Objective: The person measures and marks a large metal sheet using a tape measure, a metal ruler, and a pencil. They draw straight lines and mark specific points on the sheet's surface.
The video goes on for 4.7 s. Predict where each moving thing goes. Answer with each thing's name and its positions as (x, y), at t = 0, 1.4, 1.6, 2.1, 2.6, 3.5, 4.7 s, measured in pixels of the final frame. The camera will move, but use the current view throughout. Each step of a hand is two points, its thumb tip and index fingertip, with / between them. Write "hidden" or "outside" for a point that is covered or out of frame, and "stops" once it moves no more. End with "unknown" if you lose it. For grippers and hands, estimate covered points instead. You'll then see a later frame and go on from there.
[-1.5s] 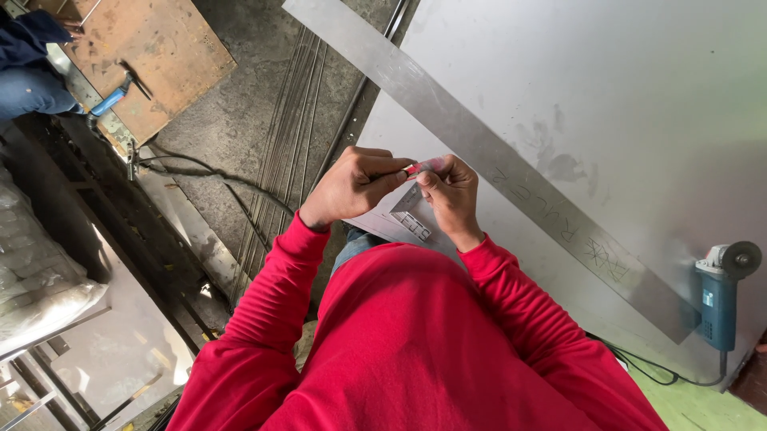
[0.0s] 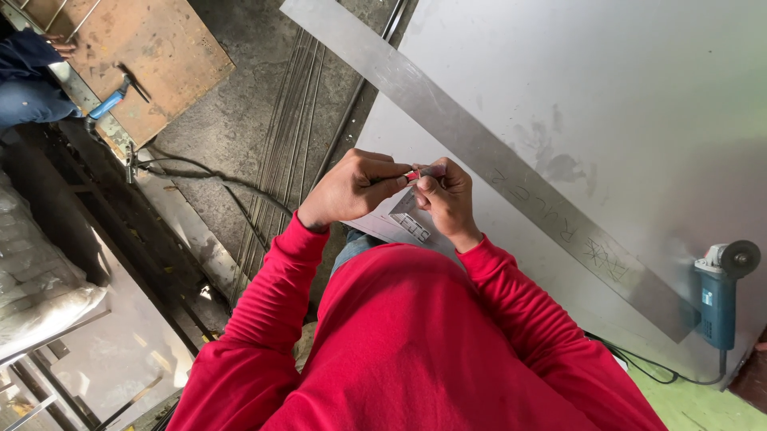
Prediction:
orange pencil: hidden (419, 164) (419, 164) (419, 162) (418, 160) (443, 160) (398, 170)
green utility knife: (405, 177) (406, 175) (407, 175) (407, 171) (406, 174) (357, 138) (366, 136)
left hand: (406, 179)/(416, 185) (406, 180)/(423, 170) (407, 181)/(424, 172) (407, 175)/(426, 164) (401, 177)/(420, 168) (358, 128)/(369, 115) (359, 139)/(374, 145)
right hand: (419, 176)/(420, 178) (426, 176)/(417, 168) (424, 176)/(418, 173) (425, 172)/(423, 175) (421, 173)/(413, 164) (452, 151)/(432, 146) (402, 164)/(395, 148)

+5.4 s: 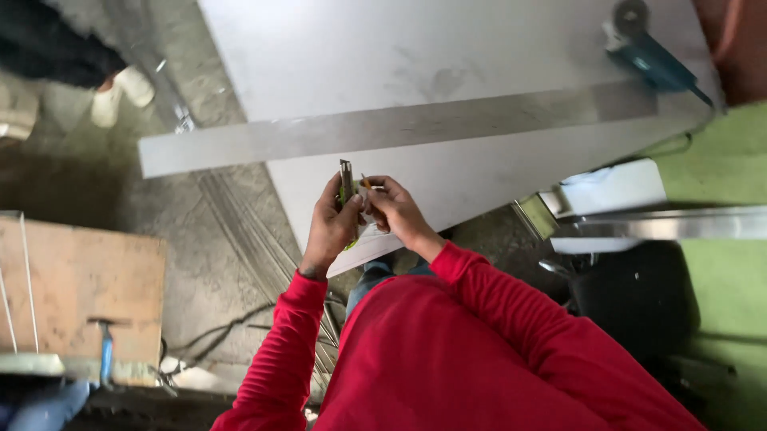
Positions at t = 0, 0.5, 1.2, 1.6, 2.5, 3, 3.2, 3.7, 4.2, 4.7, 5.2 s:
orange pencil: (367, 192) (504, 183) (503, 166) (430, 167) (382, 199) (427, 164) (460, 148) (461, 157) (419, 167) (411, 161) (468, 67)
green utility knife: (348, 194) (435, 174) (453, 176) (465, 177) (466, 162) stops
long metal ruler: (405, 123) (405, 123) (405, 123) (405, 123) (405, 123) (405, 123) (407, 132) (382, 129) (401, 133) (409, 137) (474, 45)
left hand: (356, 198)/(347, 172) (435, 185)/(429, 175) (494, 165)/(483, 149) (432, 178)/(431, 171) (391, 201)/(386, 202) (437, 167)/(428, 163) (465, 157)/(460, 154) (469, 167)/(455, 157) (441, 158)/(423, 170) (429, 152)/(424, 161) (481, 74)/(468, 70)
right hand: (371, 191)/(364, 183) (504, 171)/(498, 167) (504, 157)/(505, 153) (451, 172)/(458, 170) (491, 152)/(497, 118) (496, 143)/(502, 116) (507, 139)/(506, 117) (568, 133)/(576, 88) (562, 126)/(577, 99) (577, 121)/(586, 125) (602, 125)/(610, 131)

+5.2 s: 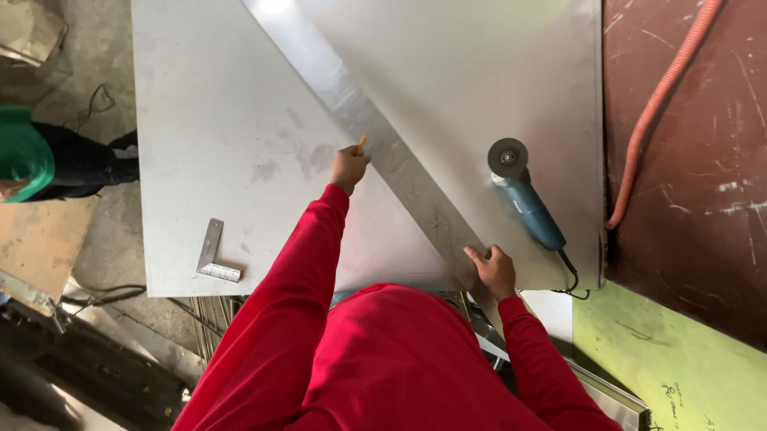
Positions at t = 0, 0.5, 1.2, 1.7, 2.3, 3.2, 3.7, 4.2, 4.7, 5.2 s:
orange pencil: (361, 146) (362, 175) (340, 205) (356, 208) (337, 224) (308, 234) (309, 228) outside (14, 188) (381, 227)
green utility knife: (304, 238) (304, 238) (304, 238) (304, 238) (304, 238) (314, 227) stops
long metal ruler: (366, 129) (447, 92) (414, 75) stops
blue angle grinder: (523, 196) (523, 196) (523, 196) (525, 190) (554, 176) (554, 188) stops
left hand: (369, 157)/(364, 148) (373, 184)/(367, 183) (350, 214)/(344, 210) (361, 219)/(357, 216) (339, 234)/(338, 233) (314, 243)/(311, 236) (317, 235)/(313, 228) outside (27, 193)/(29, 201) (391, 238)/(393, 223)
right hand: (466, 248)/(485, 255) (476, 218)/(488, 230) (508, 201)/(513, 195) (514, 209)/(542, 194) (535, 202)/(571, 193) (402, 220)/(422, 188) (405, 221)/(404, 199) (377, 241)/(371, 213) (375, 245)/(370, 216) (419, 227)/(431, 198)

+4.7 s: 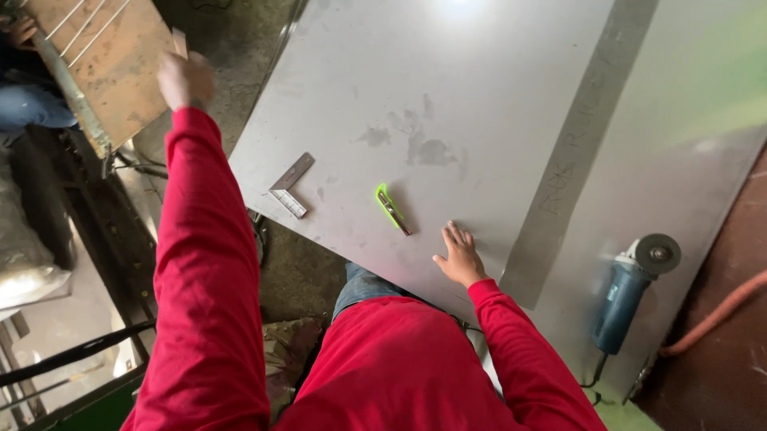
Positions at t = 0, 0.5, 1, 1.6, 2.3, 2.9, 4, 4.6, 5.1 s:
orange pencil: (181, 44) (452, 243) (448, 259) (442, 259) (429, 195) (417, 137) (409, 111) (365, 43) (365, 47)
long metal ruler: (584, 126) (584, 126) (591, 169) (585, 158) (537, 69) (464, 31) outside stops
left hand: (189, 54)/(183, 61) (456, 257)/(464, 245) (456, 277)/(455, 258) (449, 276)/(450, 259) (467, 183)/(458, 183) (430, 146)/(424, 129) (420, 113)/(419, 106) (381, 36)/(370, 36) (378, 35)/(370, 38)
right hand: (435, 255)/(443, 228) (485, 262)/(511, 242) (517, 276)/(562, 271) (533, 260)/(553, 267) (499, 156)/(514, 159) (441, 182)/(459, 173) (433, 127)/(443, 94) stops

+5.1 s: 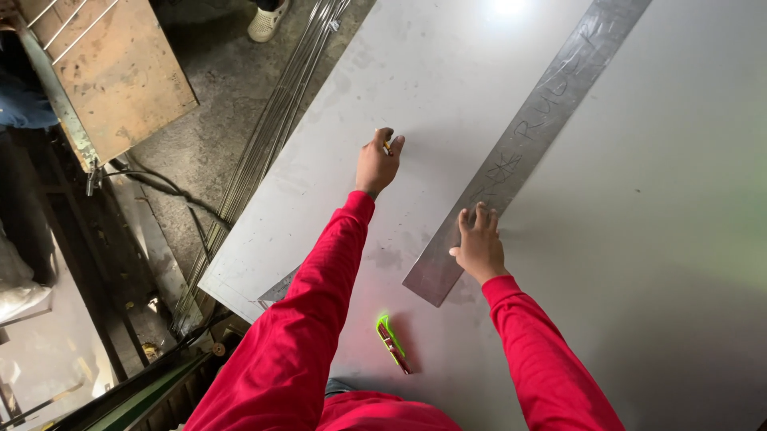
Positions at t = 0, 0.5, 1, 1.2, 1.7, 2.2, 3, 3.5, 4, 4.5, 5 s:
orange pencil: (385, 146) (377, 153) (385, 125) (388, 114) (396, 86) (419, 75) (453, 170) (313, 26) (487, 209) (484, 217) (477, 211)
yellow tape measure: hidden hidden hidden hidden (420, 90) (434, 92) (461, 199) (589, 221) (585, 203) (592, 209) (665, 260)
left hand: (403, 139)/(392, 134) (393, 144)/(383, 137) (369, 108)/(363, 114) (337, 66)/(329, 85) (445, 100)/(414, 80) (447, 108)/(431, 76) (460, 195)/(465, 171) (335, 39)/(326, 19) (504, 219)/(499, 202) (499, 228)/(492, 212) (481, 223)/(484, 212)
right hand: (450, 250)/(465, 212) (452, 250)/(466, 213) (452, 250)/(466, 213) (453, 252)/(466, 214) (453, 255)/(466, 215) (448, 251)/(460, 213) (445, 210)/(469, 178) (579, 215)/(579, 227) (576, 198)/(575, 199) (590, 207)/(580, 207) (665, 255)/(657, 263)

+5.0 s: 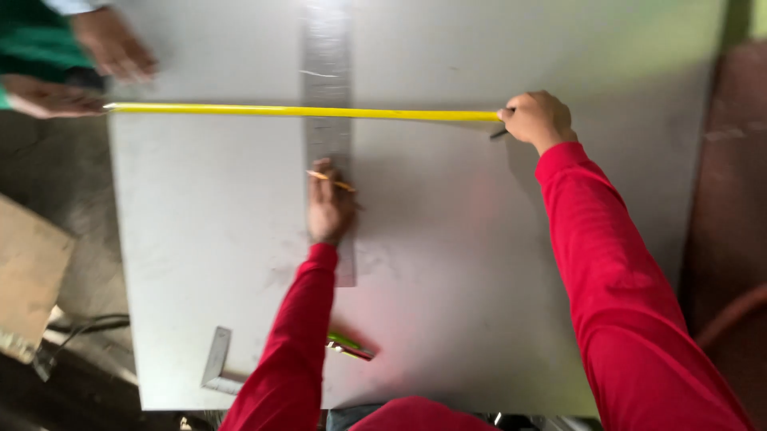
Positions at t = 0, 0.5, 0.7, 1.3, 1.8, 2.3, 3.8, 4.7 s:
orange pencil: (332, 181) (455, 120) (522, 93) (600, 89) (594, 88) (592, 90) (594, 72) (585, 90)
yellow tape measure: (513, 115) (615, 122) (619, 123) (613, 125) stops
left hand: (345, 188)/(337, 177) (469, 119)/(469, 121) (531, 96)/(533, 96) (599, 105)/(600, 114) (594, 107)/(596, 116) (589, 109)/(590, 118) (617, 70)/(612, 65) (587, 105)/(589, 115)
right hand: (508, 111)/(511, 121) (589, 115)/(627, 133) (589, 117)/(629, 132) (593, 123)/(624, 126) stops

